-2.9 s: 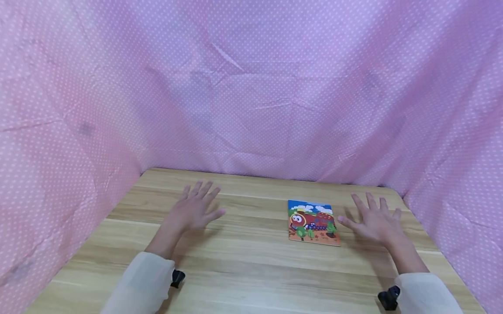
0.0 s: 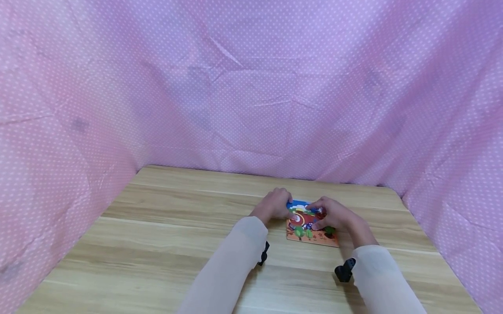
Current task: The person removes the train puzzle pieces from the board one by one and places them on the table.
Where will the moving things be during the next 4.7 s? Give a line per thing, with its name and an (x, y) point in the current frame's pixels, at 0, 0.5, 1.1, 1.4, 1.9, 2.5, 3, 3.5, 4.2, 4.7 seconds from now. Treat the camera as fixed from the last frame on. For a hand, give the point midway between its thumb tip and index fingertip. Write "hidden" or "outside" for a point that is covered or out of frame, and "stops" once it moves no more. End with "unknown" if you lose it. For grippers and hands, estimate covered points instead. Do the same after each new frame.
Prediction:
corner puzzle piece with sky, cloud and train chimney: (296, 208) (296, 208) (297, 206) (298, 205) (293, 201) (276, 196) (258, 192) (234, 190) (215, 192) (215, 193)
left hand: (293, 212) (293, 210) (293, 207) (293, 204) (288, 199) (270, 193) (251, 190) (227, 188) (207, 189) (206, 190)

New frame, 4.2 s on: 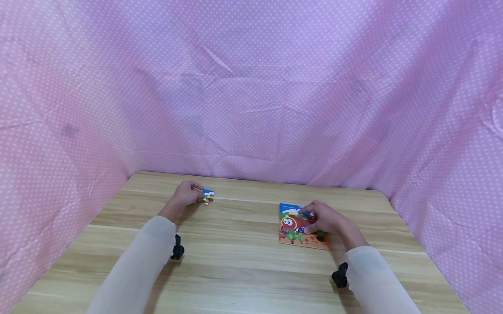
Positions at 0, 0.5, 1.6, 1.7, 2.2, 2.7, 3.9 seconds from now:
left hand: (200, 194) (199, 195) (237, 193) (243, 194) (272, 203) (290, 212) (292, 215)

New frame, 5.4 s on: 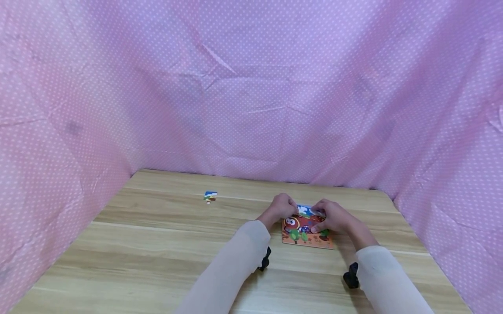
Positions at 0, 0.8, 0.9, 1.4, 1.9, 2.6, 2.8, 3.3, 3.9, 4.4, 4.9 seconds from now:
edge puzzle piece with blue sky and white cloud: (304, 211) (302, 209) (299, 208) (286, 202) (267, 196) (237, 194) (233, 197) (230, 200) stops
left hand: (297, 212) (293, 208) (291, 207) (277, 201) (257, 195) (226, 193) (222, 195) (219, 200) (218, 202) (241, 200) (275, 207)

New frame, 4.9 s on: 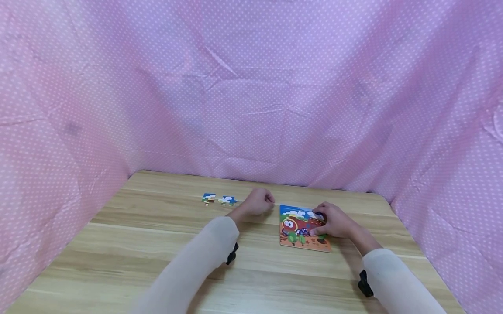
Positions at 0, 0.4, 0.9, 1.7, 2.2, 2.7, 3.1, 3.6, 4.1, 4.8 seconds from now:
corner puzzle piece with cloud and red train rear: (316, 216) (316, 216) (316, 216) (316, 216) (317, 217) (316, 216) (316, 216) (310, 211) (297, 207) (264, 201)
left hand: (272, 207) (296, 215) (308, 221) (311, 226) (311, 225) (311, 224) (311, 224) (305, 218) (292, 214) (259, 208)

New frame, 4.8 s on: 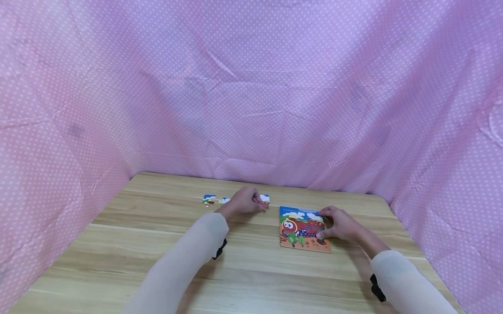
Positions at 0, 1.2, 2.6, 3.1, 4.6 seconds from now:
corner puzzle piece with cloud and red train rear: (264, 201) (251, 204) stops
puzzle piece with red train face: (290, 227) (290, 227) (290, 227) (289, 226) (283, 219)
left hand: (259, 208) (246, 210) (290, 230) (290, 229) (279, 217)
right hand: (316, 225) (316, 225) (307, 234) (303, 242) (304, 243)

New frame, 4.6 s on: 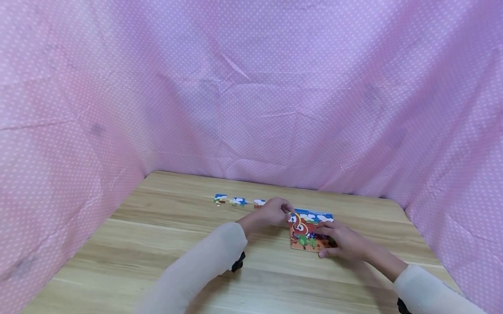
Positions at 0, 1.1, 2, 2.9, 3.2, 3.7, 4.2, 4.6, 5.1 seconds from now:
puzzle piece with red train face: (294, 220) (231, 216) (213, 208) stops
left hand: (290, 218) (225, 213) (206, 205) (248, 208) (273, 214) (299, 220) (304, 223) stops

